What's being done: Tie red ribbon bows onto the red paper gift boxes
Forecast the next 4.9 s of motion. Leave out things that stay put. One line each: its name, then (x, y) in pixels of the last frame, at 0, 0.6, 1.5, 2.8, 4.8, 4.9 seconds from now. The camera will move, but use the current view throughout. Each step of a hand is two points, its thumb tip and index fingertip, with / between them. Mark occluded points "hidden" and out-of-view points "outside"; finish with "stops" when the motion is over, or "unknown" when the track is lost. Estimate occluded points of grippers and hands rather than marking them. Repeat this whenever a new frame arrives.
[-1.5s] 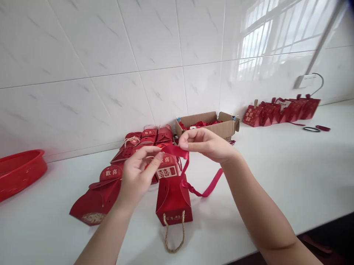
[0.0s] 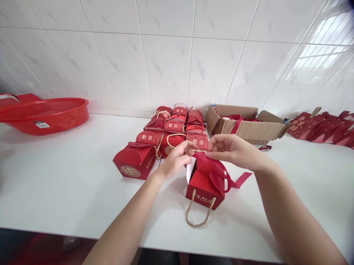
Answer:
red satin ribbon: (218, 169) (219, 171) (218, 174) (239, 175) (231, 158) (235, 156)
left hand: (190, 162)/(198, 151) (187, 162)/(196, 151) (187, 160)/(196, 150) (200, 121)/(202, 116) (159, 108)/(160, 94) (160, 106)/(155, 93)
right hand: (206, 155)/(211, 157) (204, 155)/(208, 158) (201, 162)/(202, 161) (222, 147)/(225, 147) (266, 127)/(255, 127) (269, 112)/(263, 131)

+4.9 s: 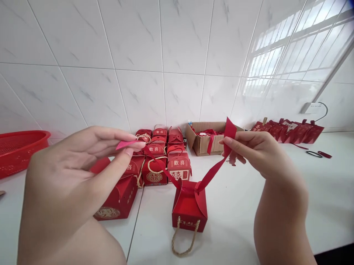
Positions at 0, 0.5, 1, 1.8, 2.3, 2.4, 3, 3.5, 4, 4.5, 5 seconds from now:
red satin ribbon: (203, 183) (206, 174) (215, 169) (216, 172) (217, 170) (218, 170) (216, 167) (210, 174) (214, 172) stops
right hand: (222, 141)/(223, 153) (224, 135)/(218, 140) (222, 130)/(210, 136) (221, 130)/(212, 132) (226, 127)/(215, 129) (229, 126)/(218, 128) (229, 125)/(224, 125) (223, 126)/(221, 131) (226, 126)/(224, 130) (227, 125)/(223, 130) (224, 125)/(220, 130)

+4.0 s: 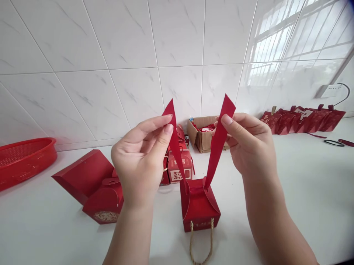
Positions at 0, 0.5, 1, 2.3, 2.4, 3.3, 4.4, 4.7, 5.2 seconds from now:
red satin ribbon: (210, 175) (211, 175) (211, 176) (192, 159) (192, 160) (189, 155) (200, 151) (202, 151) (200, 157)
left hand: (172, 129)/(170, 118) (172, 130)/(175, 119) (183, 132)/(179, 118) (198, 139)/(195, 141) (200, 140)/(195, 136) (186, 139)/(193, 153) (187, 143)/(185, 138) (180, 145)/(178, 141) (172, 148)/(170, 143)
right hand: (224, 118)/(221, 123) (225, 117)/(221, 123) (221, 118)/(216, 124) (202, 134)/(198, 141) (202, 133)/(200, 140) (206, 149)/(196, 156) (207, 143)/(200, 141) (210, 141)/(207, 144) (223, 137)/(223, 142)

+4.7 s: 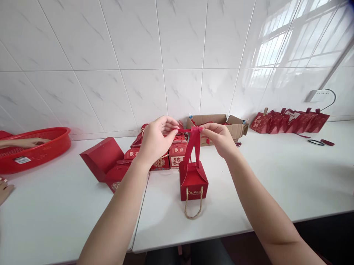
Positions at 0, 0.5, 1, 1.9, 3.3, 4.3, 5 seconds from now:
red paper gift box with rope handle: (193, 182) (193, 182) (193, 182) (193, 182) (197, 187) (196, 190) (196, 190)
red satin ribbon: (195, 135) (193, 140) (193, 147) (196, 168) (201, 176) (210, 167) (201, 173)
left hand: (179, 130)/(178, 128) (173, 132)/(172, 129) (162, 138)/(162, 135) (134, 168)/(136, 164) (198, 180)/(195, 177) (203, 167)/(199, 170) (191, 162)/(189, 164)
right hand: (201, 129)/(199, 132) (209, 126)/(211, 131) (221, 135)/(224, 140) (241, 166)/(244, 169) (203, 177)/(208, 175) (213, 167)/(211, 167) (199, 170)/(198, 171)

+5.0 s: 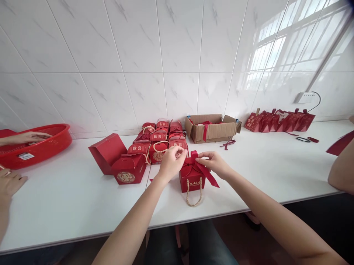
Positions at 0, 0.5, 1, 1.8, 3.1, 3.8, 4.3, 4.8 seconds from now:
left hand: (188, 152)/(186, 155) (185, 164)/(180, 169) (191, 157)/(185, 161) (193, 163)/(192, 161) (191, 159)/(186, 156) (193, 165)/(192, 163) (191, 163)/(193, 163) (190, 163)/(194, 163)
right hand: (195, 159)/(194, 160) (196, 160)/(196, 161) (194, 163)/(192, 164) (191, 162)/(192, 165) (192, 160)/(191, 166) (192, 159)/(191, 167) (199, 166)/(194, 171) (200, 165)/(199, 165)

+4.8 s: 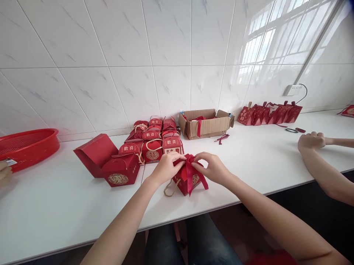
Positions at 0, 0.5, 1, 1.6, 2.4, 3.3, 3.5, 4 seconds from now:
left hand: (184, 161)/(187, 161) (180, 160)/(185, 157) (180, 162)/(186, 163) (181, 163)/(183, 162) (182, 167)/(183, 164) (188, 159)/(179, 164) stops
right hand: (193, 163)/(192, 163) (195, 160)/(185, 162) (198, 162)/(185, 167) (190, 162)/(184, 155) (187, 160)/(186, 160) (189, 164)/(186, 161) (188, 161)/(187, 160) (186, 162)/(187, 164)

